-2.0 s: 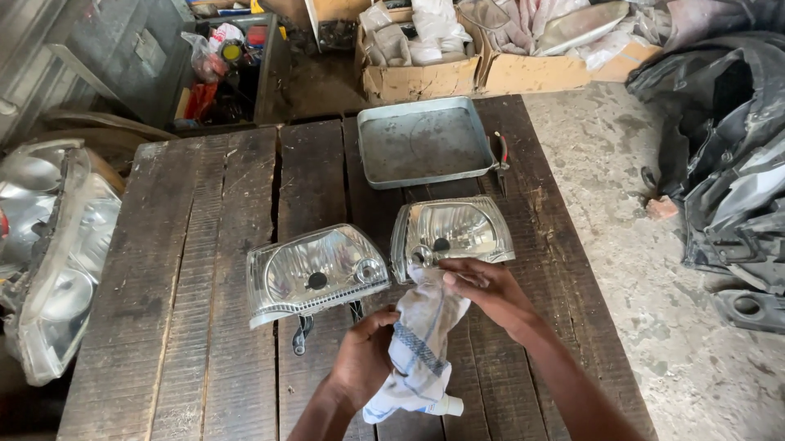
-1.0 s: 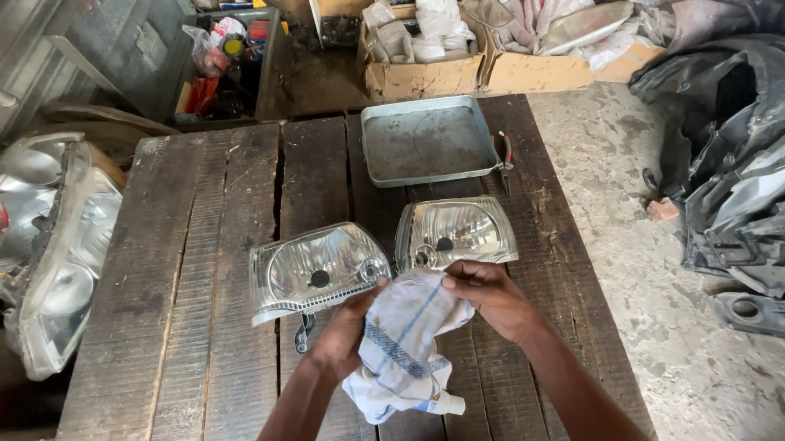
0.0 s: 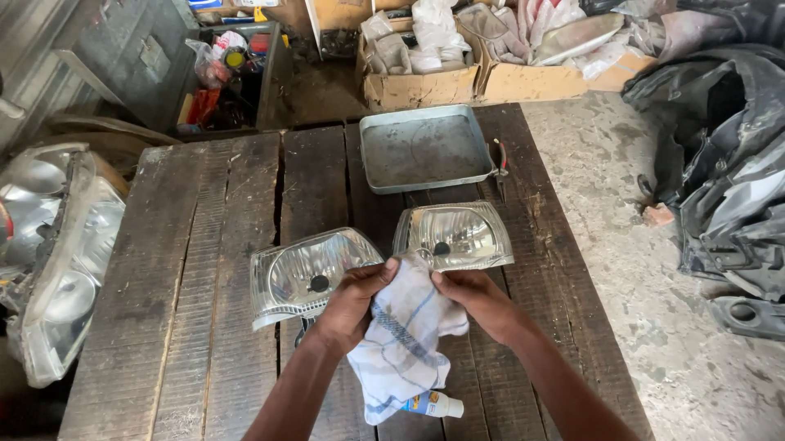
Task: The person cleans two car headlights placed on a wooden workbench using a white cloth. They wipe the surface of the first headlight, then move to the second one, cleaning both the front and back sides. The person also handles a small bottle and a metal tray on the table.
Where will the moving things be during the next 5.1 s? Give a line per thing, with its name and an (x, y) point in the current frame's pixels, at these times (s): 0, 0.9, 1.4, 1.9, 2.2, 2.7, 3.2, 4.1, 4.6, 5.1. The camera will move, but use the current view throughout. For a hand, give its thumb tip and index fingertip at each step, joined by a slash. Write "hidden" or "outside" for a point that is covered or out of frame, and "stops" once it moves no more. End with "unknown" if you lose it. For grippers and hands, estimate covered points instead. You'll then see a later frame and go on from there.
white cloth with blue stripes: (402, 337) (410, 338) (408, 336) (420, 345) (414, 350) stops
left hand: (404, 262)/(412, 272) (415, 260)/(418, 262) (410, 272)/(413, 274) (431, 289)/(422, 307) (415, 279)/(416, 294) (405, 273)/(410, 282) (413, 273)/(412, 296) (392, 247)/(387, 299) (396, 279)/(398, 301) (381, 281)/(386, 316)
right hand: (432, 277)/(431, 301) (428, 281)/(424, 291) (430, 277)/(423, 262) (442, 273)/(437, 282) (437, 283)/(434, 283) (420, 280)/(418, 294) (424, 274)/(422, 283) (420, 280)/(415, 298) (413, 295)/(420, 309) (406, 326)/(408, 328)

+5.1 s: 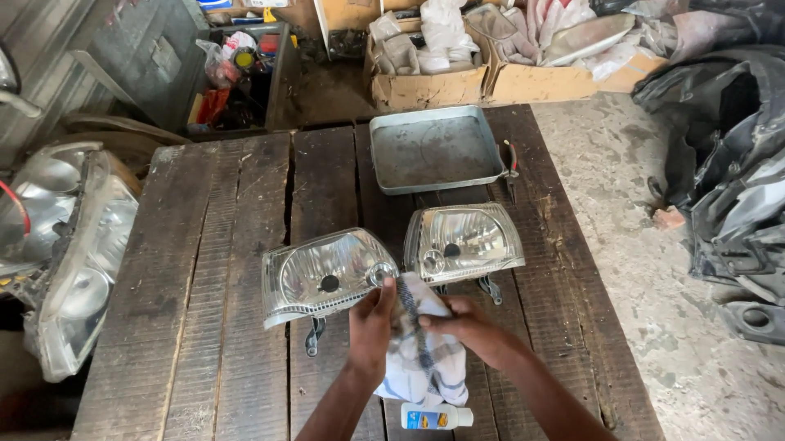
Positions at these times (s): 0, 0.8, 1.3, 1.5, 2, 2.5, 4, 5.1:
left hand: (392, 281)/(397, 315) (398, 283)/(400, 293) (403, 238)/(408, 228) (404, 240)/(408, 231) (413, 246)/(413, 240) (417, 247)/(419, 247) (426, 242)/(426, 249) (417, 268)/(421, 264)
right hand: (417, 326)/(419, 328) (435, 257)/(446, 206) (425, 284)/(447, 212) (426, 285)/(447, 212) (435, 286)/(460, 212) (424, 242)/(456, 204) (431, 258)/(457, 216) (429, 257)/(456, 215)

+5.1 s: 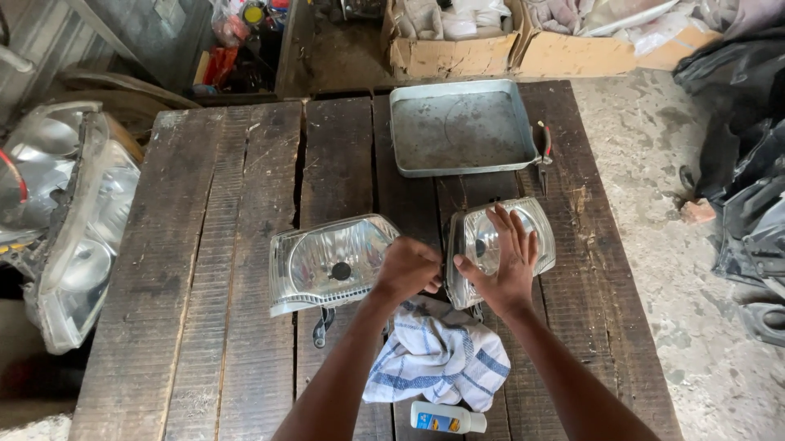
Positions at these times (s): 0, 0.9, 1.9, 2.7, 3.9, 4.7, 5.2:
clear car headlight with black back: (499, 251) (510, 222) (508, 216) (505, 219) (503, 220) (500, 222) (499, 225)
left hand: (438, 267)/(442, 262) (483, 253)/(459, 215) (462, 221)/(465, 210) (461, 195)/(463, 219) (486, 207)/(459, 229) (477, 196)/(464, 237) (486, 199)/(459, 241)
right hand: (454, 257)/(487, 211) (533, 195)/(529, 170) (510, 229)/(527, 187) (497, 232)/(511, 187) (491, 233)/(504, 188) (486, 237)/(497, 189) (479, 239)/(491, 194)

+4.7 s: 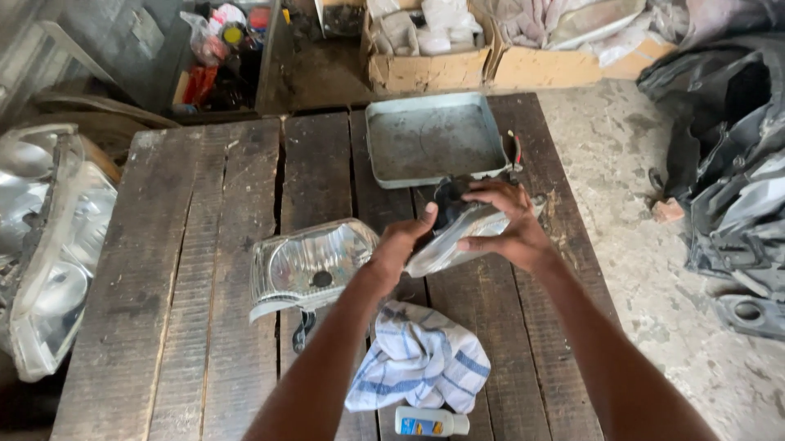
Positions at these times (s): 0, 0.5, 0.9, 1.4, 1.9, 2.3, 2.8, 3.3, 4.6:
left hand: (444, 204)/(435, 243) (453, 207)/(431, 248) (453, 209)/(425, 249) (459, 217)/(424, 246) (464, 216)/(443, 249) (456, 215)/(442, 241) (461, 220)/(448, 231) (461, 220)/(447, 224) (471, 218)/(463, 193)
right hand: (456, 243)/(465, 197) (450, 245)/(460, 202) (453, 247)/(461, 201) (456, 247)/(465, 201) (456, 251)/(466, 204) (453, 252)/(459, 205) (463, 249)/(471, 204) (465, 243)/(475, 198) (525, 222)/(522, 195)

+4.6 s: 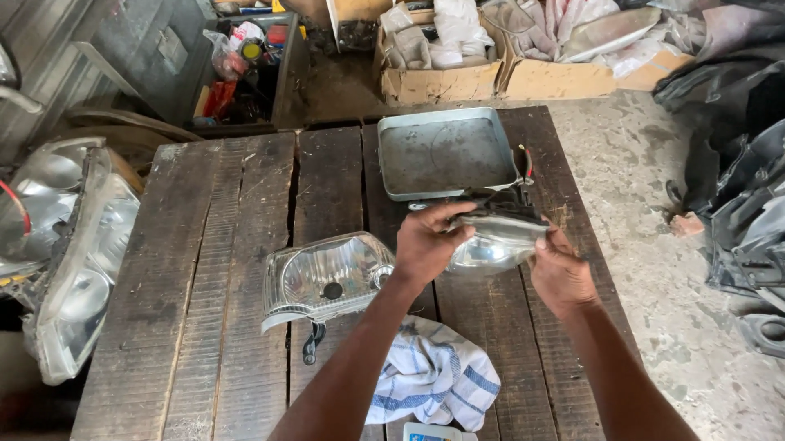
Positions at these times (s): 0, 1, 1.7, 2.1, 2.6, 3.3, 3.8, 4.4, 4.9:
clear car headlight with black back: (487, 236) (498, 233) (513, 244) (504, 243) (493, 253) (490, 257) (485, 265) (494, 266) (497, 266)
left hand: (479, 233)/(472, 209) (471, 240)/(471, 204) (429, 217)/(407, 221) (462, 232)/(433, 232) (472, 264)/(433, 241) (467, 252)/(426, 243) (467, 263)/(432, 247) (469, 270)/(435, 252) (468, 269)/(435, 253)
right hand: (534, 238)/(531, 210) (495, 266)/(502, 219) (577, 256)/(571, 224) (558, 241)/(554, 229) (555, 235)/(559, 252) (526, 243)/(550, 238) (521, 245)/(523, 240) (524, 239)/(526, 235) (538, 243)/(533, 237)

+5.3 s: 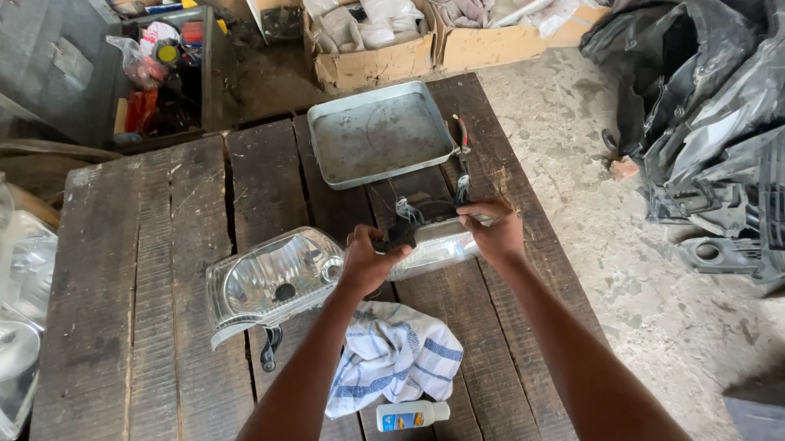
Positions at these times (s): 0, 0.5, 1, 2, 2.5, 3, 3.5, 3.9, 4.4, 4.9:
right hand: (464, 218)/(459, 210) (477, 212)/(473, 208) (453, 222)/(444, 213) (422, 223)/(452, 213) (441, 216)/(451, 212) (458, 228)/(439, 222) (470, 218)/(465, 218) (435, 222)/(434, 220) (457, 196)/(458, 192) (440, 214)/(436, 213)

